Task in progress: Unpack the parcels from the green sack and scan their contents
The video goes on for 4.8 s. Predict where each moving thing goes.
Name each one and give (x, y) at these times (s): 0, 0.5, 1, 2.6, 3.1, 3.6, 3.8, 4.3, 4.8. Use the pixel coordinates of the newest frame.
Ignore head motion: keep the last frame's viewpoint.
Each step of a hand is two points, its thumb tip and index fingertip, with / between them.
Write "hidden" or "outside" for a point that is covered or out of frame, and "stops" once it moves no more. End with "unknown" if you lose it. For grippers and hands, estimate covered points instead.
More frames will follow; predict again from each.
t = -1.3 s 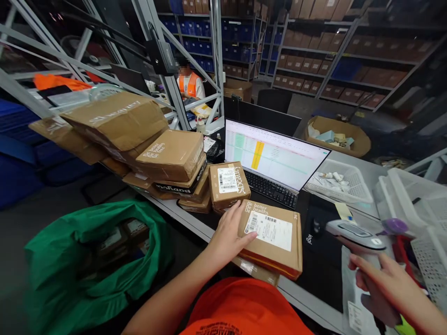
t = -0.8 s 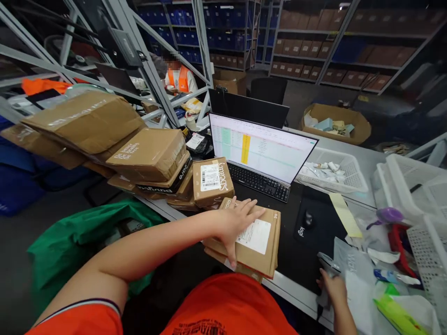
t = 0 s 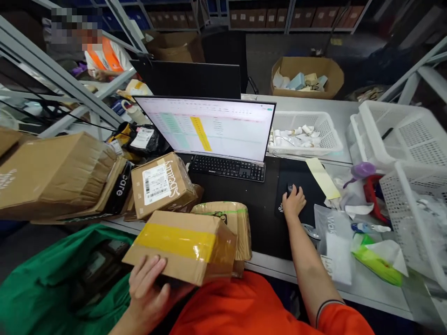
cardboard box with yellow tape: (182, 247) (180, 266) (184, 268) hidden (207, 263) (171, 277) (179, 275) (163, 282) (159, 278)
black box knife: hidden hidden hidden (239, 214) (219, 211) (232, 201) (166, 227) (157, 270) (260, 223)
left hand: (184, 273)/(174, 285) (185, 286)/(183, 236) (180, 298)/(188, 237) unknown
right hand: (288, 194)/(295, 187) (284, 196)/(289, 189) (283, 195)/(287, 190) (240, 240)/(232, 228) (227, 213)/(227, 209) (235, 206)/(232, 203) (188, 239)/(175, 221) (177, 281)/(172, 273) (272, 239)/(270, 225)

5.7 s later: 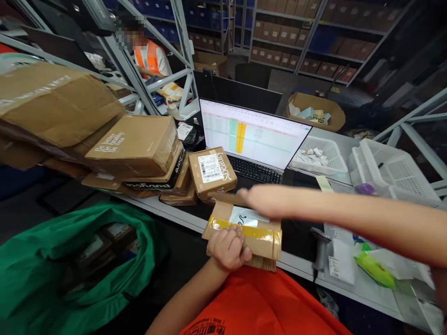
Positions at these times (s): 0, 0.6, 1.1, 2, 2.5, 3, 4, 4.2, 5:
cardboard box with yellow tape: (244, 231) (255, 224) (250, 233) (255, 210) (254, 212) (261, 222) (229, 235) (234, 251) (245, 282)
black box knife: hidden hidden hidden (290, 215) (295, 228) (303, 224) (320, 214) (294, 237) (294, 212)
light blue product box: (246, 217) (250, 213) (249, 221) (260, 200) (259, 203) (263, 214) (232, 234) (237, 247) (247, 266)
left hand: (248, 252)/(244, 244) (255, 229)/(241, 226) (245, 244)/(235, 239) (262, 214)/(258, 209) (260, 214)/(256, 214) (268, 228)/(259, 233) (223, 221)/(236, 201) (244, 231)/(245, 216) (253, 248)/(251, 239)

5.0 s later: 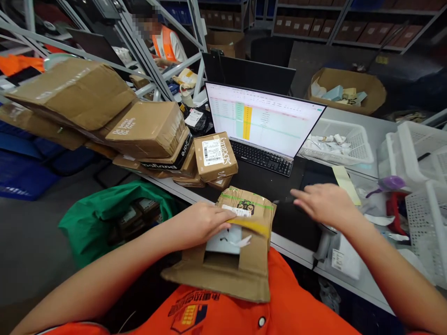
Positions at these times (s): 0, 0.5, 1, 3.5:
cardboard box with yellow tape: (227, 254) (234, 245) (228, 238) (220, 180)
light blue product box: (225, 240) (227, 244) (229, 237) (319, 184)
left hand: (231, 225)/(235, 219) (239, 203)/(229, 208) (208, 271)/(231, 233) unknown
right hand: (296, 202)/(292, 196) (287, 190)/(285, 189) (237, 233)/(245, 234) (369, 202)/(352, 185)

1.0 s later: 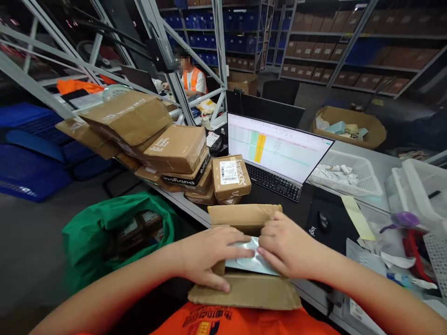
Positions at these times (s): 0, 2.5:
cardboard box with yellow tape: (246, 258) (238, 198)
light blue product box: (251, 256) (336, 212)
right hand: (259, 252)/(266, 255) (388, 234)/(368, 216)

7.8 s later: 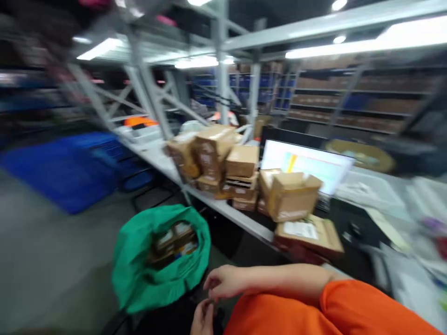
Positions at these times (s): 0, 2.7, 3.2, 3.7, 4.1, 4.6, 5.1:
grey barcode scanner: (374, 263) (374, 263) (374, 263) (375, 258) (376, 254) stops
brown parcel with green tape: (307, 233) (307, 233) (307, 229) (310, 229) (308, 227) (302, 223) (306, 217)
right hand: (212, 308)/(203, 302) (364, 294)/(363, 280) (354, 244)/(348, 246) unknown

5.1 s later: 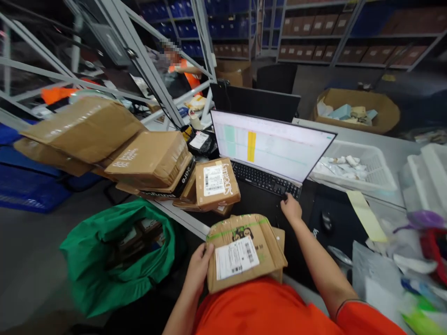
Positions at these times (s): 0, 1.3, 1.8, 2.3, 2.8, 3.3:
grey barcode scanner: (342, 260) (345, 285) (341, 278) (337, 282) stops
brown parcel with green tape: (243, 250) (252, 255) (244, 243) (248, 241) (249, 238) (251, 253)
left hand: (215, 242)/(217, 244) (223, 276)/(228, 274) (227, 273)/(235, 269) (219, 251)/(224, 243) (229, 228)/(231, 228) (234, 243)/(237, 246)
right hand: (286, 202)/(289, 194) (333, 286)/(338, 280) (333, 271)/(355, 267) (285, 243)/(287, 238) (282, 227)/(284, 217) (242, 213)/(249, 211)

